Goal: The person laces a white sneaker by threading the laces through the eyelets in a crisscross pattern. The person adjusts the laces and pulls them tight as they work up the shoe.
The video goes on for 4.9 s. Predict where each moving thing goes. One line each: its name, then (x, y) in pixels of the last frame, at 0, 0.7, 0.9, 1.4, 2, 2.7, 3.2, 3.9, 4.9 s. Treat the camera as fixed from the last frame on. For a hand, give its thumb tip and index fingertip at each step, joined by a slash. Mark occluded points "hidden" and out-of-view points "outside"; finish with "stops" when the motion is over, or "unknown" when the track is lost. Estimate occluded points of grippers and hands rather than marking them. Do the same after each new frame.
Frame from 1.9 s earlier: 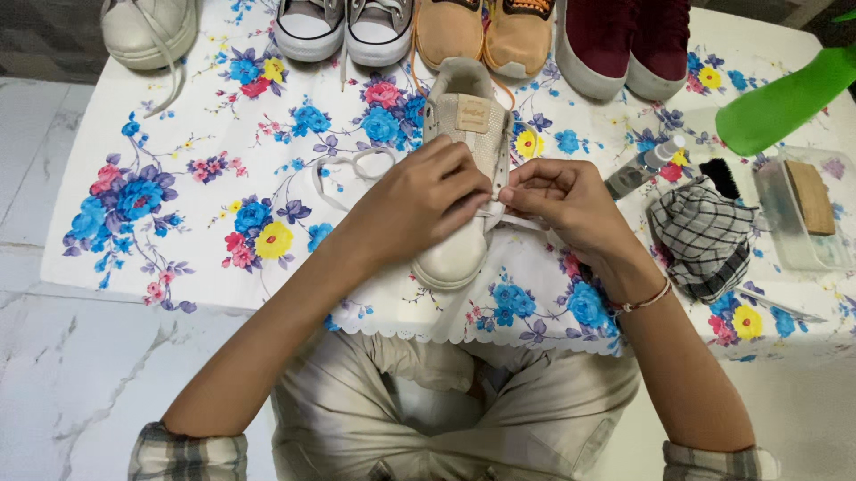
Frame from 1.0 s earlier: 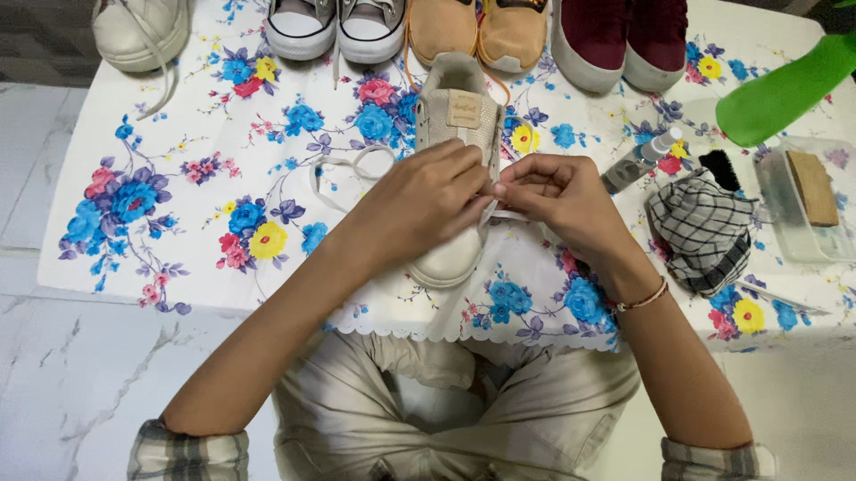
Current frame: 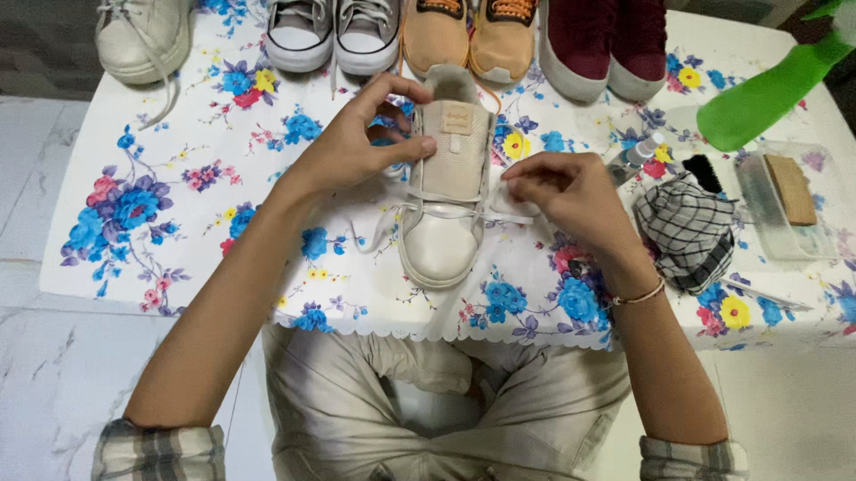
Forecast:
right hand: (509, 183)/(503, 180) (519, 176)/(505, 161) (489, 203)/(484, 181) (504, 169)/(503, 157) (557, 138)/(535, 130) (504, 176)/(503, 164) (552, 138)/(546, 130) (500, 167)/(500, 160) (488, 204)/(485, 184)

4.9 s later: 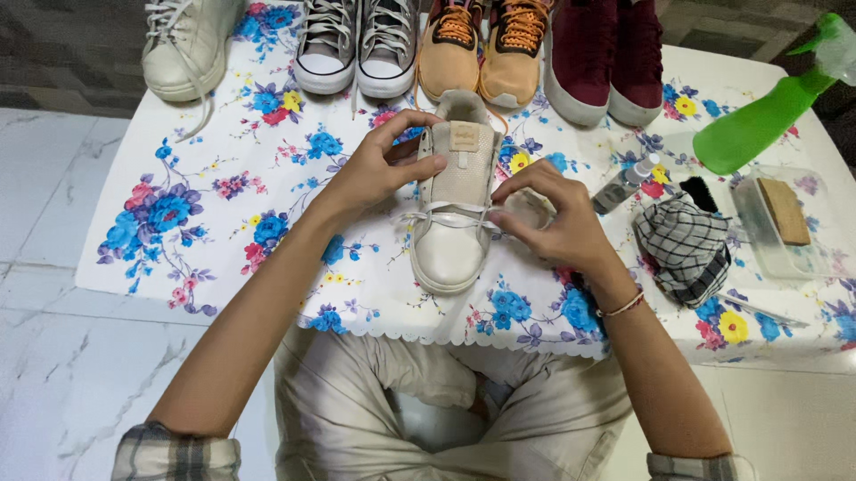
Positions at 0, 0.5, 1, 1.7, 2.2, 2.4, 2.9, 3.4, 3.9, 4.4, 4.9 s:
white shoelace: (477, 214) (479, 214) (486, 213) (497, 209) (502, 212) (504, 212) (516, 209) (508, 209) (514, 208) (506, 211) (492, 214)
left hand: (444, 163)/(441, 122) (443, 167)/(441, 125) (443, 163)/(439, 123) (445, 166)/(442, 124) (444, 164)/(443, 123) (445, 160)/(444, 129) (446, 161)/(445, 127) (443, 167)/(441, 125) (443, 168)/(441, 125) (440, 161)/(434, 112) (441, 194)/(421, 205)
right hand: (496, 215)/(494, 197) (504, 187)/(504, 184) (553, 151)/(556, 149) (586, 122)/(588, 122) (592, 124)/(591, 114) (597, 119)/(594, 109) (606, 177)/(595, 171) (582, 185)/(573, 181) (590, 167)/(586, 152) (573, 175)/(567, 158) (515, 188)/(511, 165)

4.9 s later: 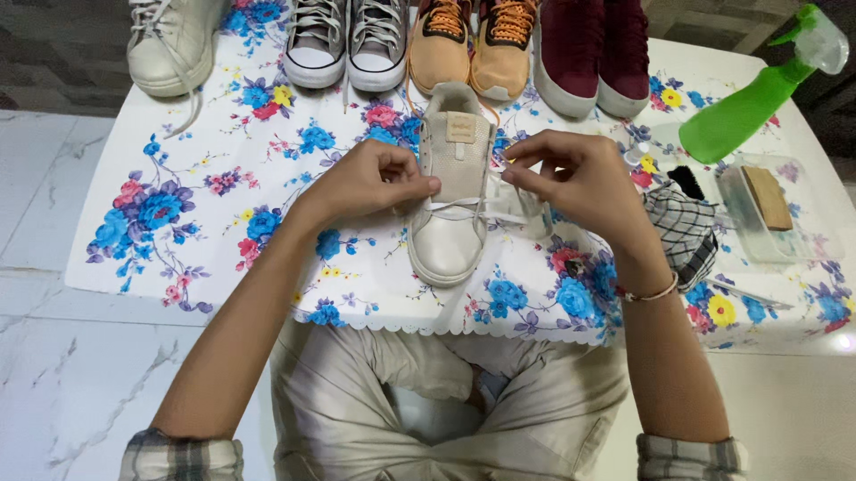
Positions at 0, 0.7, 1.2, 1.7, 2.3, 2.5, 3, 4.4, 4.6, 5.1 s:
white shoelace: (488, 204) (447, 205) (433, 203) (431, 205) (457, 199) (452, 196) stops
left hand: (437, 186)/(417, 197) (417, 185)/(421, 182) (412, 186)/(418, 182) (415, 189)/(418, 181) (407, 185)/(410, 177) (388, 181)/(387, 177) (353, 174)/(356, 158) (342, 165)/(351, 138) (391, 174)/(405, 151) (408, 174)/(410, 169)
right hand: (510, 178)/(506, 156) (449, 177)/(448, 169) (440, 182)/(441, 181) (430, 183)/(433, 181) (476, 169)/(491, 165) (478, 166)/(491, 164) (484, 164)/(492, 160) stops

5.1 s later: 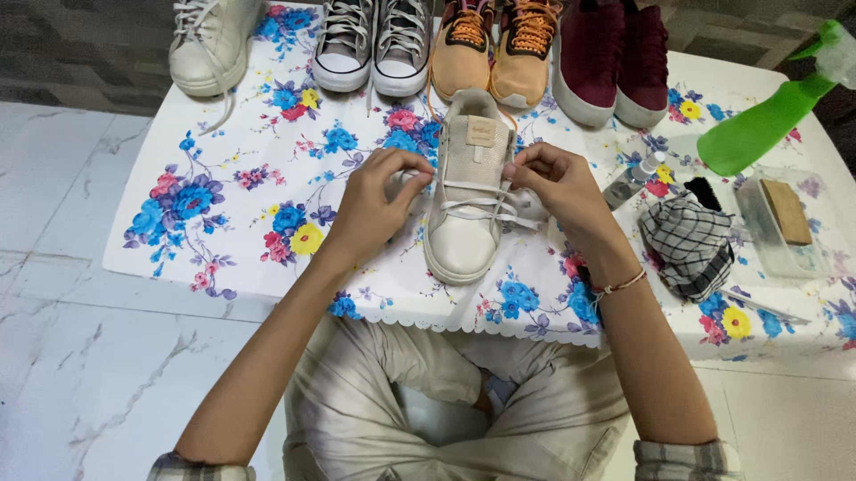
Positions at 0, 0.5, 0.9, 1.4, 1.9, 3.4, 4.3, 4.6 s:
left hand: (429, 176)/(431, 171) (374, 147)/(374, 145) (376, 154)/(382, 125) (427, 175)/(431, 168) (365, 149)/(370, 144) (394, 159)/(393, 158) (351, 157)/(376, 145) (315, 136)/(330, 126)

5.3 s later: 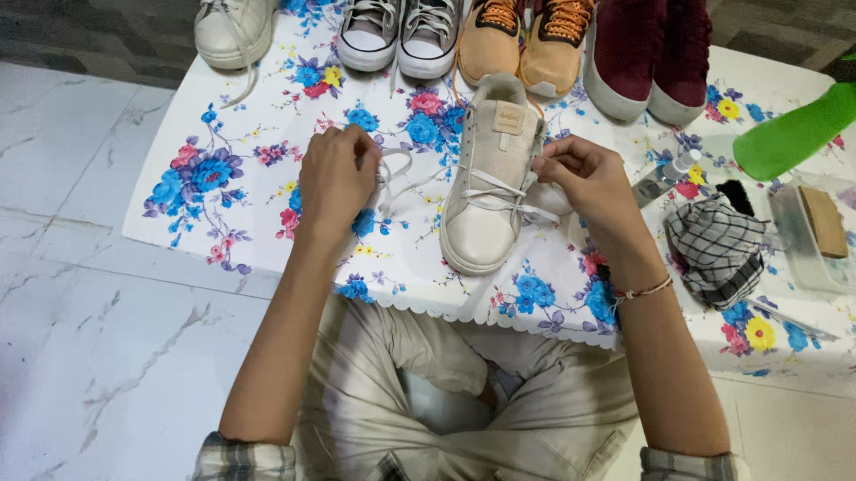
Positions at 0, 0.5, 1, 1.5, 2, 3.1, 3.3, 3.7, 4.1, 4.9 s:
white shoelace: (481, 186) (479, 185) (482, 184) (488, 182) (494, 189) (517, 205) (519, 203) (514, 199) (500, 186) (496, 183)
left hand: (373, 153)/(372, 152) (384, 160)/(377, 153) (393, 131)/(390, 133) (491, 118)/(496, 121) (519, 142)/(536, 131) (533, 170)/(524, 171) (534, 170)/(525, 166) (529, 175)/(529, 168) (495, 138)/(495, 107) (489, 110)/(498, 87)
right hand: (530, 161)/(537, 157) (530, 163)/(537, 156) (530, 161)/(538, 154) (530, 161)/(537, 156) (537, 163)/(537, 157) (536, 165)/(536, 157) (541, 160)/(535, 157) (537, 177)/(538, 159) (548, 167)/(550, 152) (598, 143)/(595, 130)

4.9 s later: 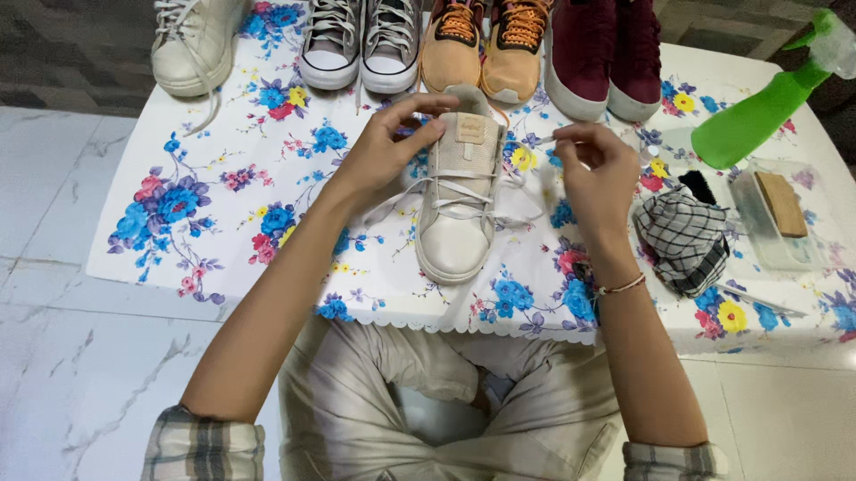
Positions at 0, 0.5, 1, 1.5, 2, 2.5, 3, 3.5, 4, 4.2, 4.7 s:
white shoelace: (465, 191) (467, 191) (466, 191) (470, 188) (471, 189) (470, 191) (478, 187) (472, 189) (478, 188) (483, 187) (488, 188)
left hand: (450, 121)/(457, 98) (454, 130)/(461, 114) (452, 131)/(457, 116) stops
right hand: (560, 145)/(555, 133) (509, 177)/(504, 157) (509, 168)/(511, 154) (572, 127)/(580, 120) (540, 149)/(530, 141) (510, 163)/(511, 153) (586, 125)/(589, 120) (500, 179)/(500, 158) (553, 131)/(557, 129) (578, 127)/(577, 123) (595, 121)/(594, 120)

